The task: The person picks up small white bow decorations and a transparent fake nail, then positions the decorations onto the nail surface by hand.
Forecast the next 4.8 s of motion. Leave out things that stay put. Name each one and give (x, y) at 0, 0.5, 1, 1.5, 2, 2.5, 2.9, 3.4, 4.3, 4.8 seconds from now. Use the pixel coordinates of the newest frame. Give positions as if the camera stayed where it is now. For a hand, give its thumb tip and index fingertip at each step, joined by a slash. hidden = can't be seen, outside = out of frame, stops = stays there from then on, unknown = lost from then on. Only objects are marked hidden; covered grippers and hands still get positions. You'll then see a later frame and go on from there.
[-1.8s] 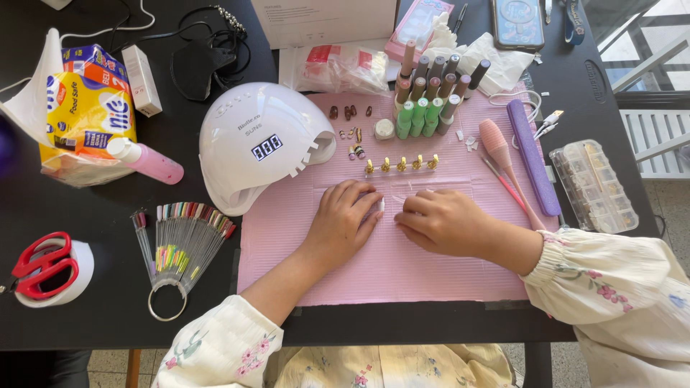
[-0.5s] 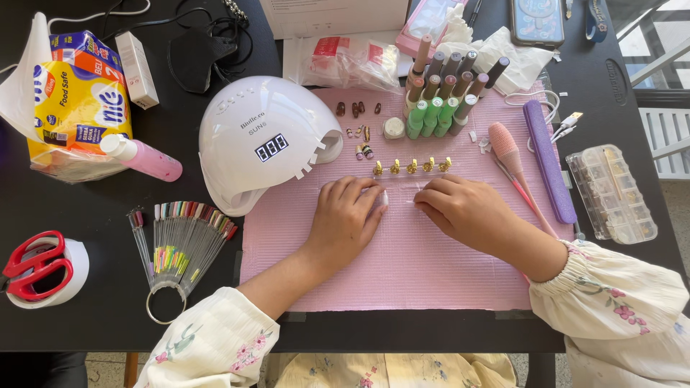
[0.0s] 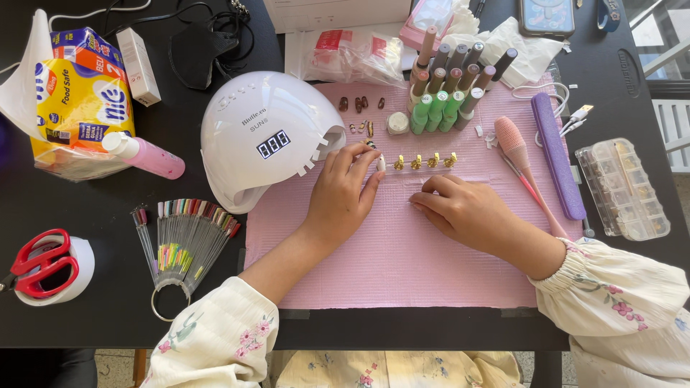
small white tab: (381, 163) (382, 161) (382, 159) (372, 162) (363, 164) (355, 166) stops
left hand: (379, 171)/(379, 152) (381, 168)/(380, 152) (381, 167)/(380, 150) (382, 175)/(381, 153) (372, 176)/(374, 165) (393, 202)/(382, 202) (409, 214)/(408, 211) (410, 215)/(404, 214) (410, 217)/(393, 220) (412, 216)/(407, 202)
right hand: (423, 204)/(420, 201) (421, 204)/(418, 200) (421, 204)/(417, 200) (420, 207)/(416, 200) (421, 205)/(418, 202) (427, 200)/(421, 204) (422, 203)/(415, 211) (434, 189)/(425, 192) (419, 213)/(414, 208) (424, 209)/(418, 209)

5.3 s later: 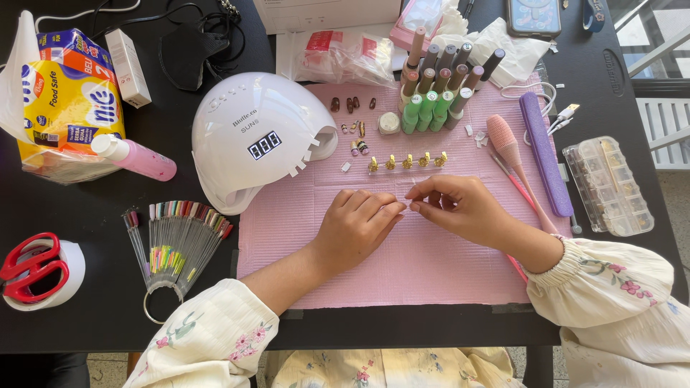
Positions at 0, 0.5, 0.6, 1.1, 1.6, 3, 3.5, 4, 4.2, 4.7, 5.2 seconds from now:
left hand: (398, 211)/(401, 206) (395, 209)/(398, 201) (392, 208)/(395, 198) (391, 207)/(402, 189) (398, 213)/(396, 194) (390, 207)/(395, 196) (394, 207)/(400, 188) stops
right hand: (417, 205)/(410, 198) (420, 203)/(410, 185) (425, 196)/(414, 186) (421, 198)/(418, 187) (421, 196)/(419, 189) (416, 200)/(415, 198) (415, 198)/(417, 189) stops

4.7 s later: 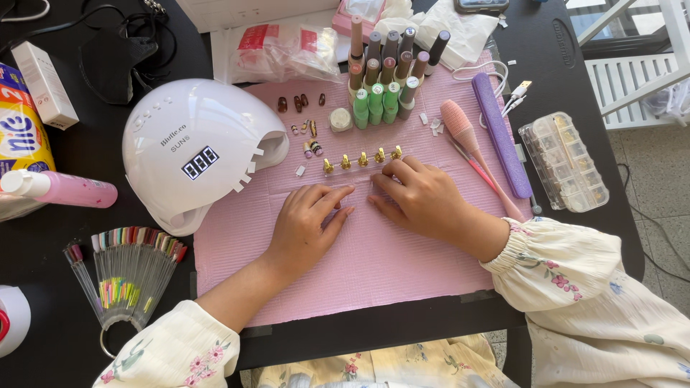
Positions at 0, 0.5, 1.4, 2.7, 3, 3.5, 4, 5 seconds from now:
transparent fake nail: (352, 196) (352, 196) (352, 196) (246, 201) (229, 199) hidden hidden hidden
left hand: (350, 207)/(353, 190) (352, 209)/(353, 190) (359, 215)/(351, 193) (266, 203)/(269, 185) (246, 197)/(248, 184) (231, 203)/(234, 198) (215, 184)/(235, 181) (195, 209)/(260, 185)
right hand: (376, 196)/(378, 181) (375, 196)/(373, 183) (375, 197)/(372, 183) (272, 200)/(272, 197) (253, 190)/(256, 190) (241, 190)/(246, 195) (242, 188)/(246, 193) (276, 229)/(277, 211)

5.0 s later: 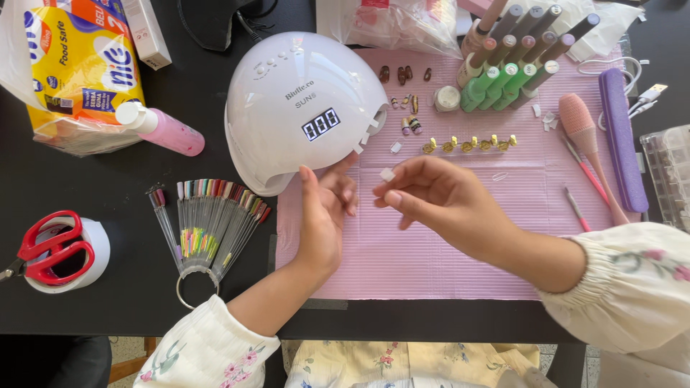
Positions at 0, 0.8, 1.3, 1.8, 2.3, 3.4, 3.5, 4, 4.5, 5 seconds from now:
transparent fake nail: hidden (441, 187) (439, 193) (441, 198) (440, 195) (441, 196) (441, 196) (439, 202) (442, 205) (441, 211)
small white tab: hidden (445, 185) (442, 191) (443, 196) (443, 195) (443, 195) (443, 195) (443, 199) (443, 204) (435, 193)
left hand: (299, 169)/(356, 155) (443, 197)/(445, 174) (436, 197)/(442, 180) (441, 206)/(444, 183) (437, 204)/(445, 182) (436, 202)/(446, 185) (439, 201)/(448, 185) (437, 206)/(444, 193) (436, 209)/(443, 195) (438, 212)/(437, 195)
right hand: (389, 202)/(387, 183) (459, 183)/(473, 154) (451, 194)/(447, 192) (456, 201)/(453, 201) (455, 196)/(450, 196) (449, 197)/(450, 200) (452, 197)/(451, 200) (446, 207)/(447, 208) (459, 208)/(453, 196) (450, 211)/(450, 211)

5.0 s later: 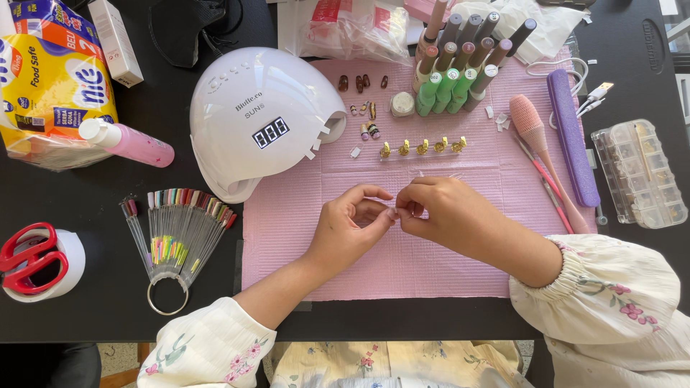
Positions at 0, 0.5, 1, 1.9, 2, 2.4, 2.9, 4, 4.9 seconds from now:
transparent fake nail: (395, 212) (379, 186) stops
transparent fake nail: (423, 175) (423, 175) (420, 181) (400, 192) (398, 193) (375, 201) (326, 181) hidden (382, 205)
small white tab: (316, 145) (316, 145) (316, 145) (316, 145) (316, 145) (316, 145) (316, 145) (316, 145) (394, 206)
left hand: (391, 213)/(390, 197) (371, 204)/(380, 190) (379, 196)/(384, 179) (380, 206)/(382, 192) (385, 213)/(385, 194) (370, 210)/(372, 200) (326, 188)/(332, 175) (301, 183)/(286, 143) (381, 205)/(386, 190)
right hand: (405, 212)/(405, 213) (444, 187)/(435, 180) (429, 190)/(427, 184) (415, 200)/(412, 193) (412, 195)/(405, 193) (394, 199)/(384, 203) (434, 111)/(418, 107) (316, 151)/(315, 152) (406, 209)/(403, 207)

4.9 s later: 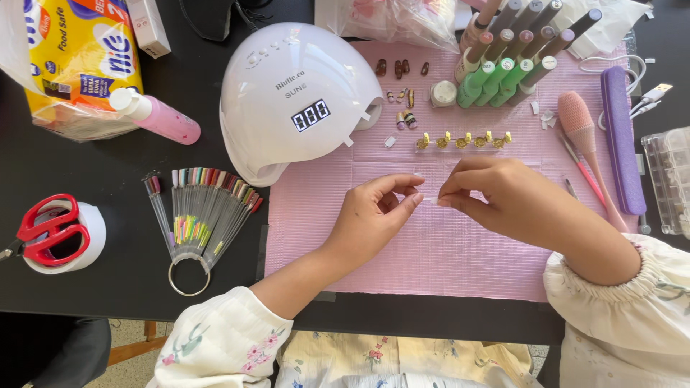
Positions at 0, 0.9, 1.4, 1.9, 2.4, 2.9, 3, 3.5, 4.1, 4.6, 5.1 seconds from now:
left hand: (420, 199)/(424, 182) (420, 206)/(427, 195) (424, 211)/(425, 200) stops
right hand: (445, 204)/(441, 201) (436, 202)/(435, 200) (435, 199)/(433, 199) (436, 201)/(426, 196) (435, 202)/(425, 196) (432, 203)/(437, 206) (430, 205)/(436, 206) (434, 208)/(437, 213) (441, 201)/(440, 203) stops

